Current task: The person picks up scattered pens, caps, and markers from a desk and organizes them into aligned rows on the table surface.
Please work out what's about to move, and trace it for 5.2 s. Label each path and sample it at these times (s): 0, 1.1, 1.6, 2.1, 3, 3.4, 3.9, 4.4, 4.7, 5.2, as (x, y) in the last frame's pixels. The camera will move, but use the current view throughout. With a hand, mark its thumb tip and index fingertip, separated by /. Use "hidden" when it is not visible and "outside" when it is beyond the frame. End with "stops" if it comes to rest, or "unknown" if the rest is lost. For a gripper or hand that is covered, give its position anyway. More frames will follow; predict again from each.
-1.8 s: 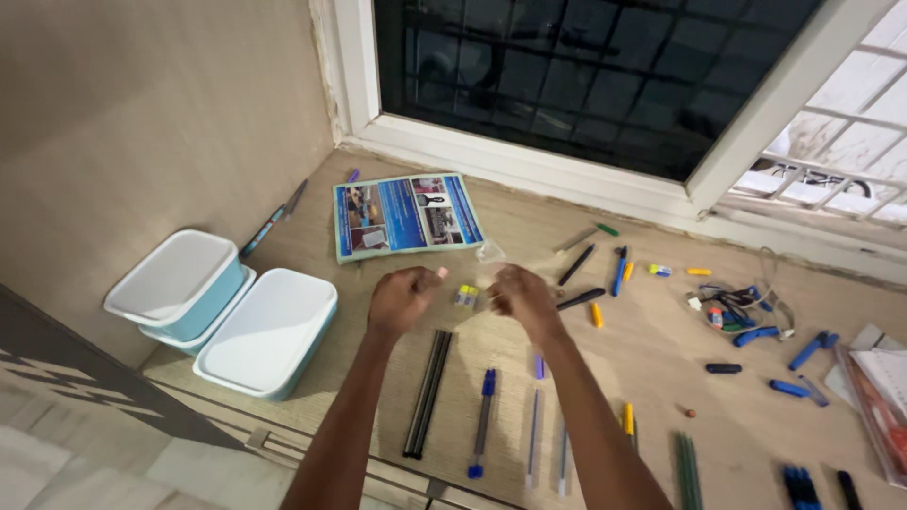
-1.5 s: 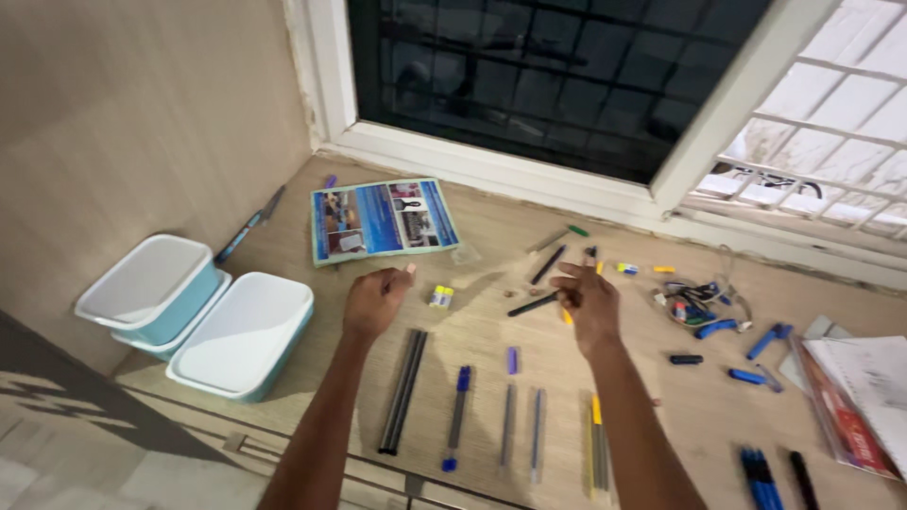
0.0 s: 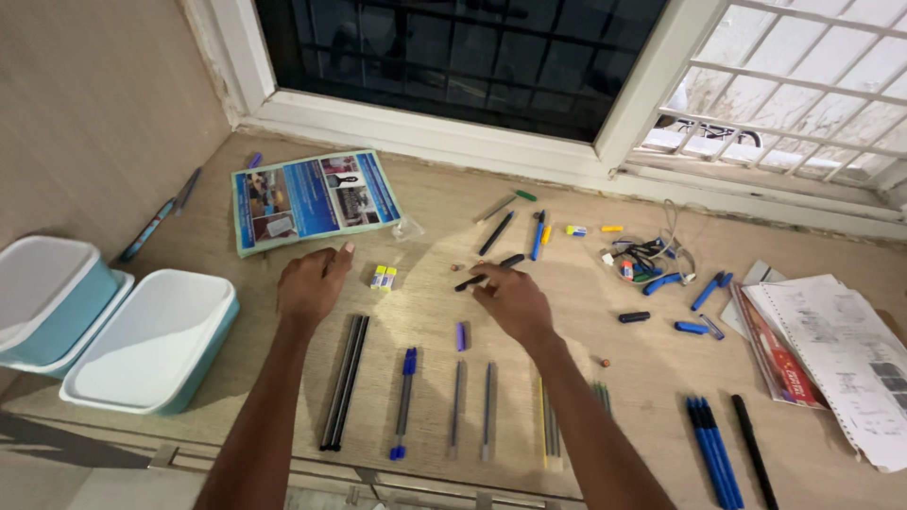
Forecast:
black pen: (489, 272) (537, 309) (782, 407) (791, 457) (787, 452) (785, 455) (773, 451) stops
left hand: (348, 248)/(345, 270) (338, 249)/(343, 265) (326, 267)/(333, 273) (722, 483)/(709, 406) (756, 493)/(754, 432) (759, 487)/(754, 427) (748, 481)/(762, 405) (755, 471)/(749, 397) (703, 433)/(692, 380) (608, 407)/(593, 357)
right hand: (476, 292)/(474, 274) (537, 323)/(536, 316) (775, 428)/(773, 408) (783, 472)/(780, 455) (785, 465)/(784, 441) (786, 467)/(784, 447) (789, 468)/(781, 445) (812, 433)/(813, 422) (745, 382)/(726, 406) (644, 331)/(642, 307)

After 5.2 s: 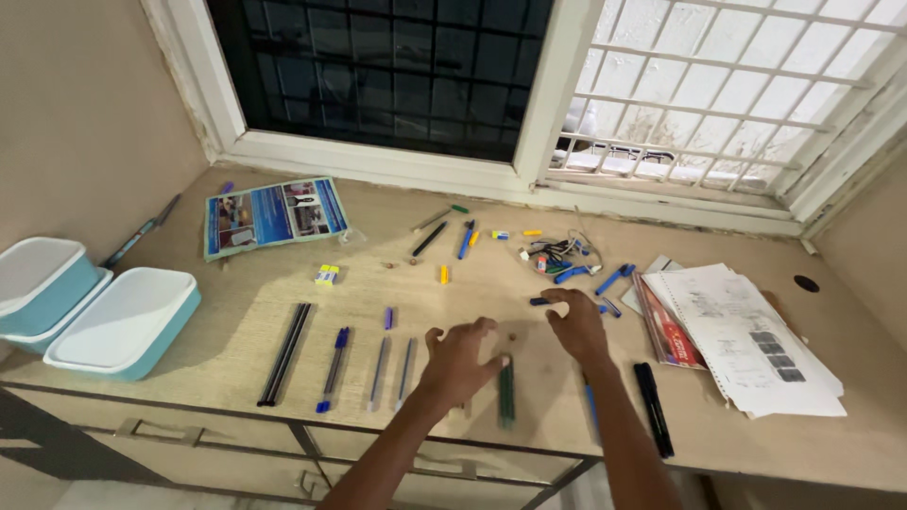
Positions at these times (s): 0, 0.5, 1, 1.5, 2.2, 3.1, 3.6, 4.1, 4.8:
black pen cap: (541, 300) (545, 299) (653, 308) (650, 343) stops
black pen: (428, 238) (428, 238) (428, 238) (428, 238) (428, 238) (428, 238) (428, 238) (438, 233) (569, 302)
left hand: (505, 365)/(494, 327) (513, 320)/(504, 299) (517, 315)/(502, 304) (522, 320)/(504, 310) (509, 316)/(495, 306) (518, 334)/(505, 323) (454, 254)/(452, 246) (427, 253)/(422, 242) (565, 325)/(558, 324)
right hand: (550, 312)/(547, 291) (546, 305)/(543, 293) (650, 318)/(663, 307) (646, 351)/(657, 342) (665, 332)/(668, 329) (550, 321)/(553, 311) (541, 317)/(540, 301) (540, 306)/(540, 297) (579, 304)/(574, 305)

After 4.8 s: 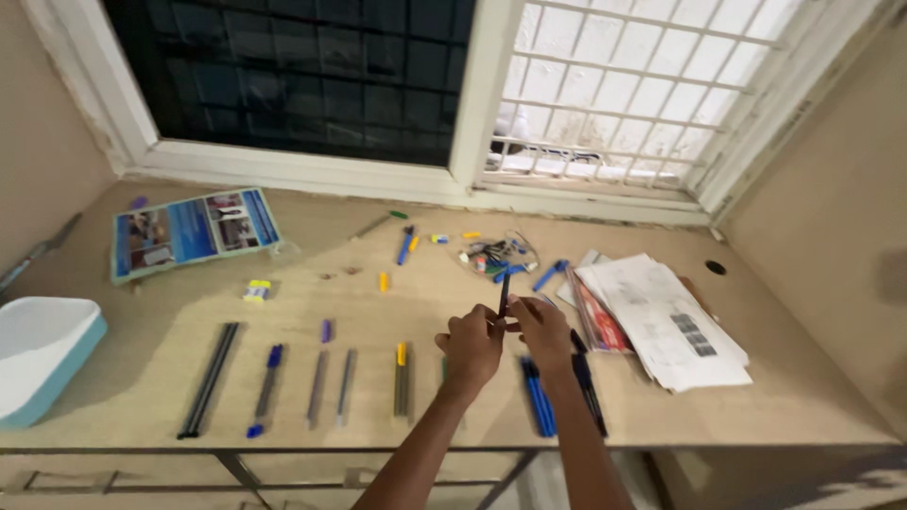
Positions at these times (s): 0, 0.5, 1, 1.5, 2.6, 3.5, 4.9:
black pen: (503, 302) (619, 364) (612, 394) (599, 392) stops
left hand: (501, 324)/(495, 323) (542, 357)/(528, 331) (520, 352)/(503, 326) (525, 356)/(508, 332) (535, 355)/(512, 348) (530, 355)/(514, 345) (382, 310)/(375, 304)
right hand: (513, 303)/(509, 304) (616, 358)/(621, 353) (604, 388)/(610, 379) (610, 370)/(611, 365) (592, 338)/(598, 336) (582, 333)/(592, 327) (414, 279)/(413, 293)

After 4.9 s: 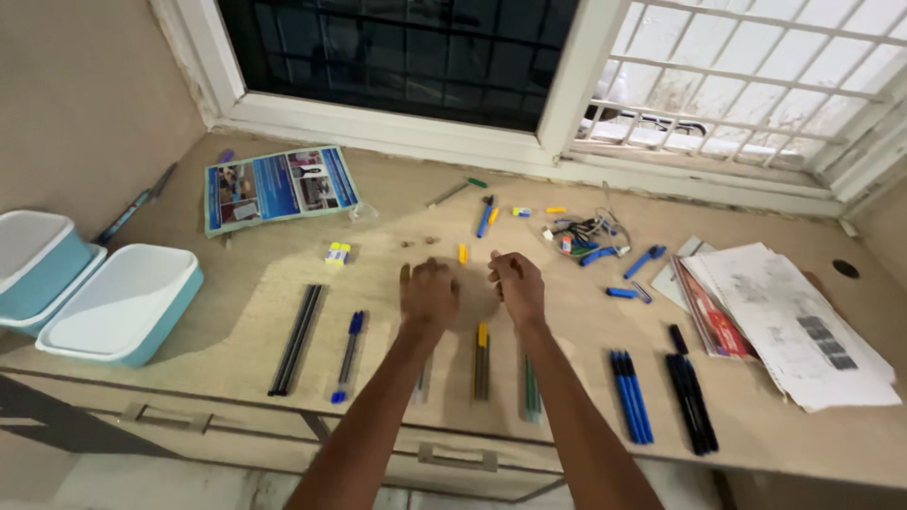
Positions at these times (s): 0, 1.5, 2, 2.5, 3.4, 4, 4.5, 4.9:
blue pen: (485, 217) (501, 242) (615, 316) (650, 379) (649, 389) (642, 391) stops
left hand: (456, 284)/(449, 277) (461, 283)/(453, 270) (454, 276)/(450, 268) (602, 364)/(600, 331) (590, 356)/(588, 344) (583, 356)/(587, 339) (583, 381)/(586, 336) (585, 381)/(586, 337)
right hand: (495, 254)/(491, 269) (505, 252)/(510, 244) (623, 332)/(622, 329) (662, 400)/(667, 388) (647, 358)/(651, 353) (641, 266)/(646, 266) (623, 267)/(636, 268) (629, 265)/(641, 275)

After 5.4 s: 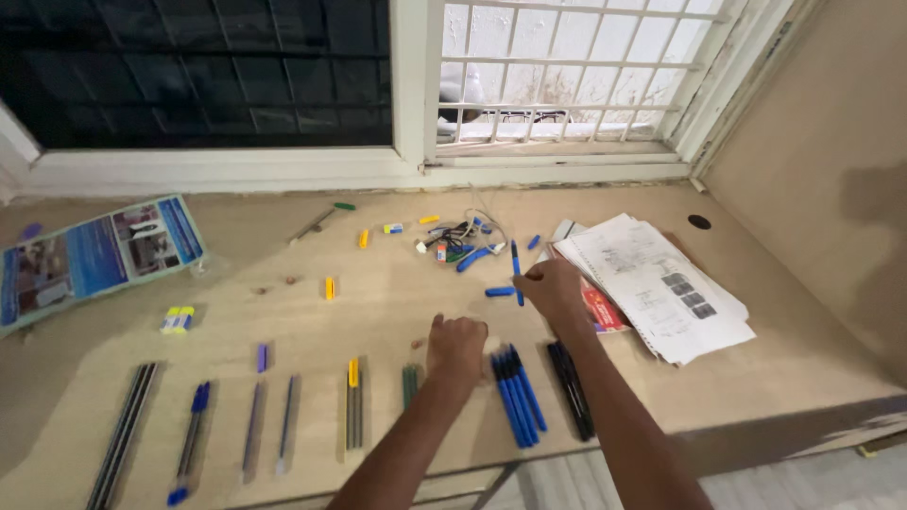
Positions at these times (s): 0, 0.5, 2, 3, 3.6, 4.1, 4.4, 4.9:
blue pen: (517, 272) (527, 349) (530, 381) (525, 395) stops
left hand: (477, 373)/(477, 342) (472, 357)/(475, 345) (476, 367)/(475, 336) (475, 365)/(473, 340) (484, 382)/(475, 346) (469, 335)/(475, 319) (488, 287)/(485, 278) (488, 303)/(494, 299)
right hand: (516, 281)/(527, 282) (528, 356)/(544, 357) (508, 414)/(539, 396) (504, 338)/(514, 319) (540, 334)/(517, 318) (564, 338)/(528, 315) (567, 338)/(530, 318) (569, 336)/(534, 320)

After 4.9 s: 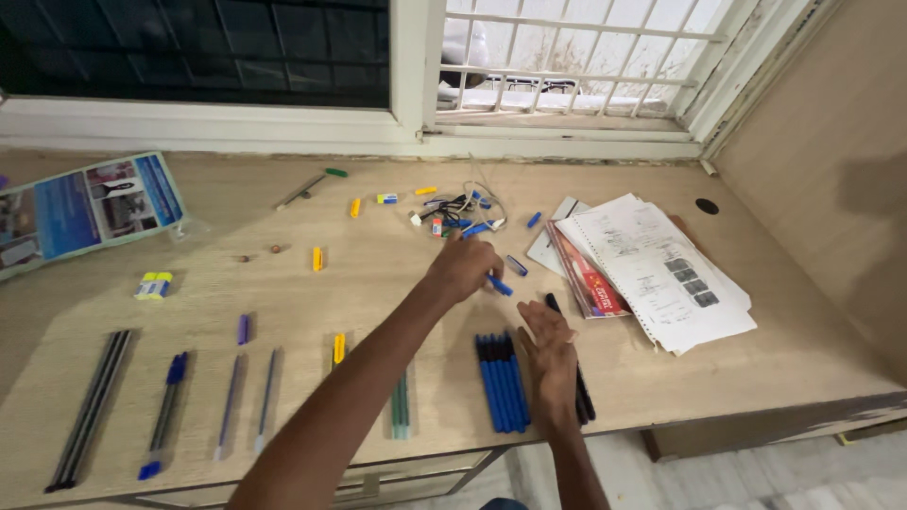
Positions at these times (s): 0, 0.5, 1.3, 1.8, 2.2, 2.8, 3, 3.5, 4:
blue pen cap: (499, 285) (498, 308) stops
blue pen cap: (469, 232) (469, 232) (469, 232) (465, 246) (473, 293) (488, 306) stops
left hand: (486, 285)/(492, 281) (489, 296)/(497, 301) (460, 241)/(454, 235) (448, 243)/(450, 241) (458, 287)/(468, 284) (478, 303)/(489, 299) (478, 300)/(490, 299) (480, 298)/(491, 298) (485, 297)/(493, 302)
right hand: (571, 326)/(534, 305) (564, 323)/(531, 307) (559, 321)/(527, 309) (559, 320)/(527, 308) (554, 319)/(524, 308) (551, 317)/(526, 309) (546, 317)/(525, 307) (532, 316)/(517, 305) (535, 315)/(527, 306)

